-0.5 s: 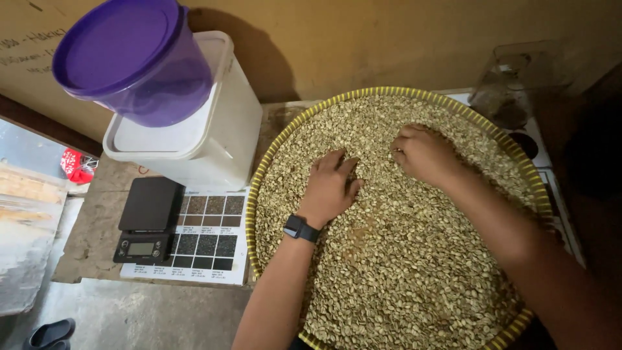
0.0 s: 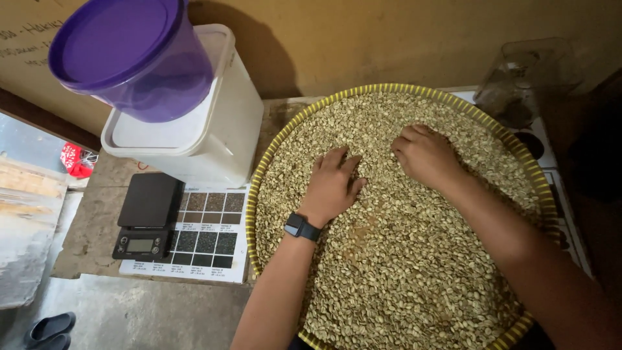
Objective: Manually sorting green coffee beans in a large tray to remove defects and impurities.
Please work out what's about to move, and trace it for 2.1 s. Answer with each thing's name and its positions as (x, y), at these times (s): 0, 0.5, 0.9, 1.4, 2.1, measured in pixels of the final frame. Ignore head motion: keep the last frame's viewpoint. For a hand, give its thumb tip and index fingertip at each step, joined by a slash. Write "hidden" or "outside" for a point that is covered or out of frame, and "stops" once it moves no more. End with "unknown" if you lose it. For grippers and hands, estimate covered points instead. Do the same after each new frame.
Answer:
pinch of defective coffee beans: (397, 153) (540, 73) hidden hidden hidden
left hand: (366, 180)/(359, 157) (368, 185)/(369, 160) (398, 202)/(395, 162) (405, 199)/(393, 163) (391, 188)/(383, 157)
right hand: (399, 151)/(399, 148) (530, 74)/(532, 72) (471, 114)/(467, 111) (421, 175)/(420, 175) (435, 147)/(435, 144)

